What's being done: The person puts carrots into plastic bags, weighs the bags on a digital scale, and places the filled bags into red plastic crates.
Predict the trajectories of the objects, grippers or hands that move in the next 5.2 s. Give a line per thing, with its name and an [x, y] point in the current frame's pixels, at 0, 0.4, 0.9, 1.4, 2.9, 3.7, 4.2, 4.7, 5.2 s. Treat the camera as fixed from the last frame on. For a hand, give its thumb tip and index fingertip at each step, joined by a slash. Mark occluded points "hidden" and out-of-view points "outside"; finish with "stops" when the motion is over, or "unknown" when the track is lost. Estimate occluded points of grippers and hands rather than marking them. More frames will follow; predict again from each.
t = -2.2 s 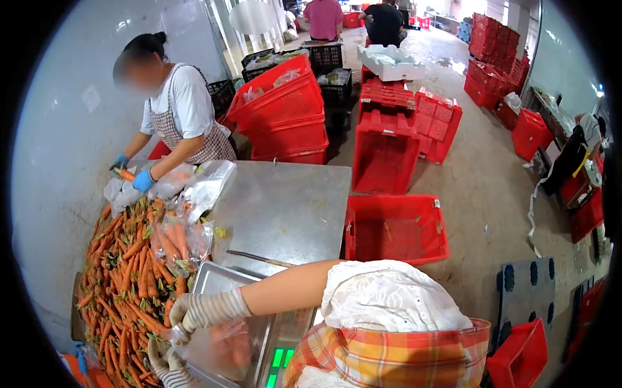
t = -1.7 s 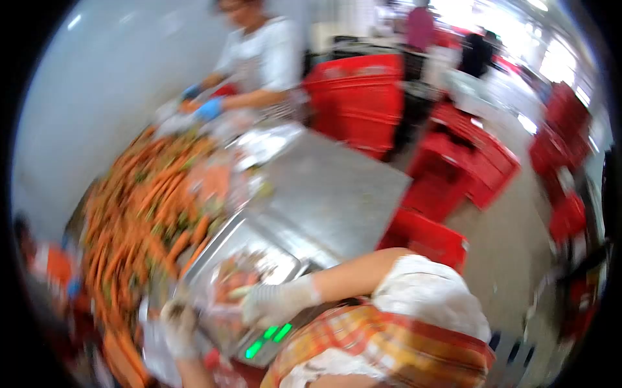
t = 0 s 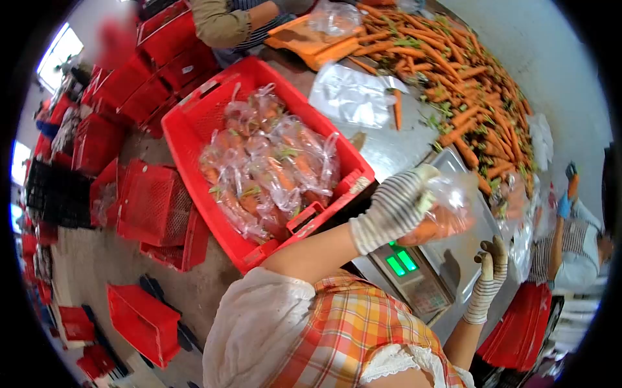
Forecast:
knotted clear bag of carrots: [439, 209] [254, 157] [214, 138] [234, 128] [230, 114] [245, 124] stops
left hand: [426, 191]/[434, 178] [236, 137]/[238, 133] [197, 117]/[198, 115] [224, 110]/[222, 108] [250, 121]/[245, 104] [268, 168]/[264, 169] [246, 240]/[243, 237] [411, 187]/[407, 175] [471, 189]/[473, 183]
right hand: [486, 255]/[494, 237] [459, 225]/[464, 206] [443, 207]/[446, 190] [430, 202]/[434, 185] [413, 190]/[415, 173] [449, 242]/[453, 226] [475, 255]/[481, 241] [513, 240]/[522, 247] [551, 199]/[546, 201]

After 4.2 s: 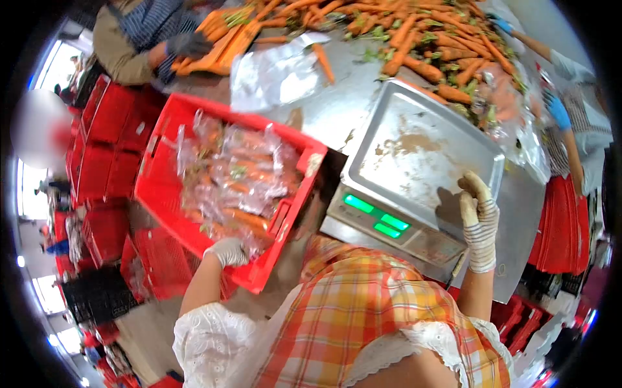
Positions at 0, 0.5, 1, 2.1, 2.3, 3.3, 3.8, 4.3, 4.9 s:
clear plastic bag of carrots: [503, 99] [503, 99] [508, 95] [556, 98] [493, 156] [460, 175] [433, 167] [455, 185] [464, 180]
tapered carrot with green stem: hidden hidden hidden hidden hidden [450, 187] [421, 158] [585, 219] [502, 130]
left hand: [243, 260]/[240, 258] [347, 154]/[339, 140] [424, 122]/[423, 113] [494, 149]/[474, 72] [510, 125]/[506, 92] [410, 162]/[400, 96] [424, 118]/[442, 88] [380, 172]/[380, 114] [403, 147]/[416, 114]
right hand: [466, 196]/[467, 176] [517, 146]/[532, 149] [542, 86]/[537, 89] unknown

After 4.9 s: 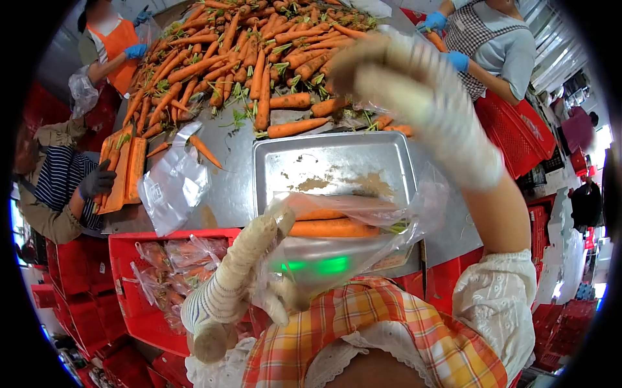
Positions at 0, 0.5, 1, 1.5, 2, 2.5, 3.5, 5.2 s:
clear plastic bag of carrots: [335, 231] [333, 219] [333, 214] [333, 218] [331, 195] [336, 219] [351, 211] [351, 211]
tapered carrot with green stem: [381, 122] [328, 116] stops
long carrot with green stem: [332, 229] [349, 229] [352, 226] [352, 226] [349, 222] [353, 230] [377, 89] [338, 85]
left hand: [243, 266]/[257, 207] [329, 248]/[329, 207] [246, 134]/[248, 125] [207, 89]/[197, 85] [305, 254]/[338, 228] [328, 245]/[321, 225] [284, 72]/[277, 61] [303, 74]/[302, 73]
right hand: [359, 99]/[349, 73] [387, 234]/[390, 222] [397, 199]/[393, 191] [397, 184]/[396, 177] [358, 252]/[348, 240] [394, 237]/[397, 231] [428, 75]/[414, 83] [383, 97]/[378, 101]

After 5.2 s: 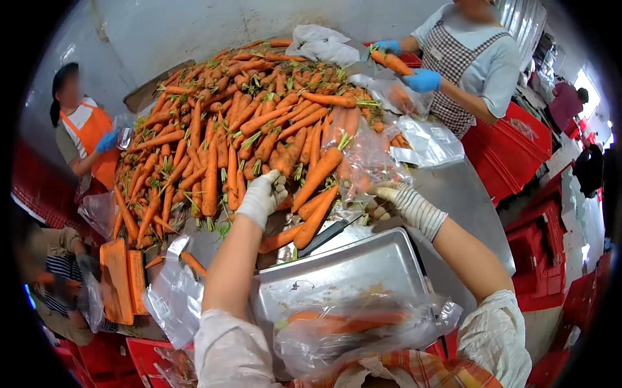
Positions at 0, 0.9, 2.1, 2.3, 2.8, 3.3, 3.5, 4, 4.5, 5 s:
clear plastic bag of carrots: [350, 328] [350, 328] [350, 328] [350, 328] [350, 328] [350, 328] [350, 328] [317, 331] [346, 341] [349, 317]
large dirt-stained carrot: [288, 160] [414, 174] [507, 215] [511, 223] [544, 258] [495, 279] [505, 278] [328, 386] outside [365, 377]
left hand: [279, 174]/[277, 172] [354, 210]/[334, 170] [358, 179]/[350, 164] [424, 241]/[424, 213] [312, 203]/[325, 161] [254, 377]/[208, 336] outside outside outside outside
right hand: [372, 191]/[367, 193] [457, 158]/[447, 139] [539, 193]/[522, 177] [544, 201]/[531, 188] [577, 244]/[571, 236] [487, 269]/[491, 266] [506, 263]/[509, 260] [340, 382]/[334, 358] outside/[393, 366] [434, 358]/[422, 352]

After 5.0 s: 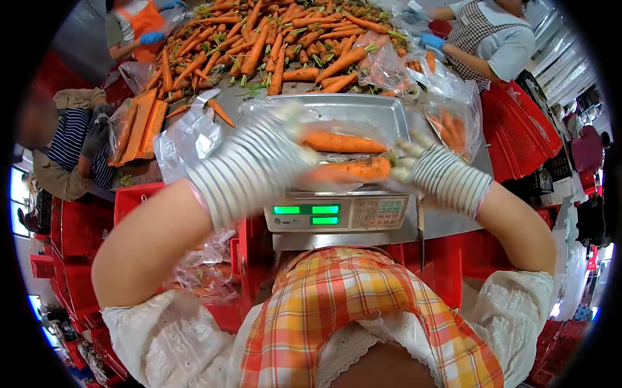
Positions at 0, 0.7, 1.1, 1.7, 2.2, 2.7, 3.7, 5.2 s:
clear plastic bag of carrots: [342, 157] [335, 151] [326, 150] [332, 153] [373, 147] [255, 155] [156, 267] [152, 278]
large dirt-stained carrot: [348, 172] [347, 163] [337, 162] [326, 164] [301, 162] [267, 160] [162, 275] hidden
open clear bag of carrots: [452, 128] [452, 128] [452, 128] [452, 128] [452, 128] [452, 128] [464, 139] [154, 187]
left hand: [294, 166]/[309, 145] [374, 93]/[360, 67] [343, 91]/[345, 72] [332, 108]/[333, 102] [356, 152]/[372, 122] [211, 144]/[212, 137] [130, 262]/[127, 259] [139, 286]/[140, 290]
right hand: [415, 186]/[405, 166] [364, 115]/[366, 89] [372, 141]/[365, 133] [367, 169]/[365, 159] [371, 181]/[373, 172] [459, 93]/[461, 98] [511, 61]/[507, 51] [176, 216]/[183, 214]

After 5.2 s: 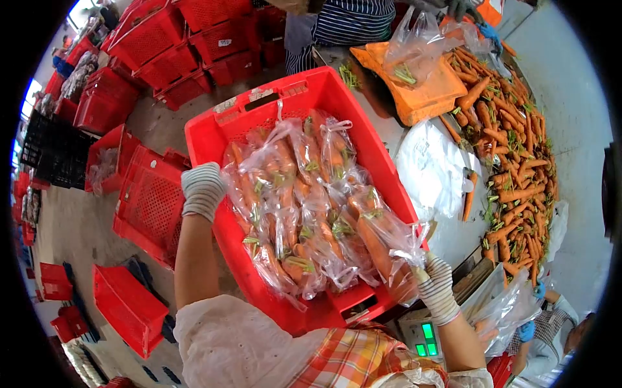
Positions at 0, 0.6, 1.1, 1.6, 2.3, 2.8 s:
clear plastic bag of carrots: [248, 189] [245, 177] [250, 173] [247, 178] [239, 191] [239, 191]
knotted clear bag of carrots: [387, 242] [382, 245] [393, 246] [296, 165] [281, 161] [285, 165]
left hand: [222, 172]/[214, 173] [269, 157]/[256, 152] [211, 157]/[216, 156] [216, 165]/[218, 164] [293, 191]/[292, 171] [307, 191]/[300, 166]
right hand: [412, 265]/[407, 259] [408, 264]/[401, 258] [414, 251]/[407, 243] [361, 171]/[356, 165] [364, 295]/[365, 281] [363, 290]/[365, 279]

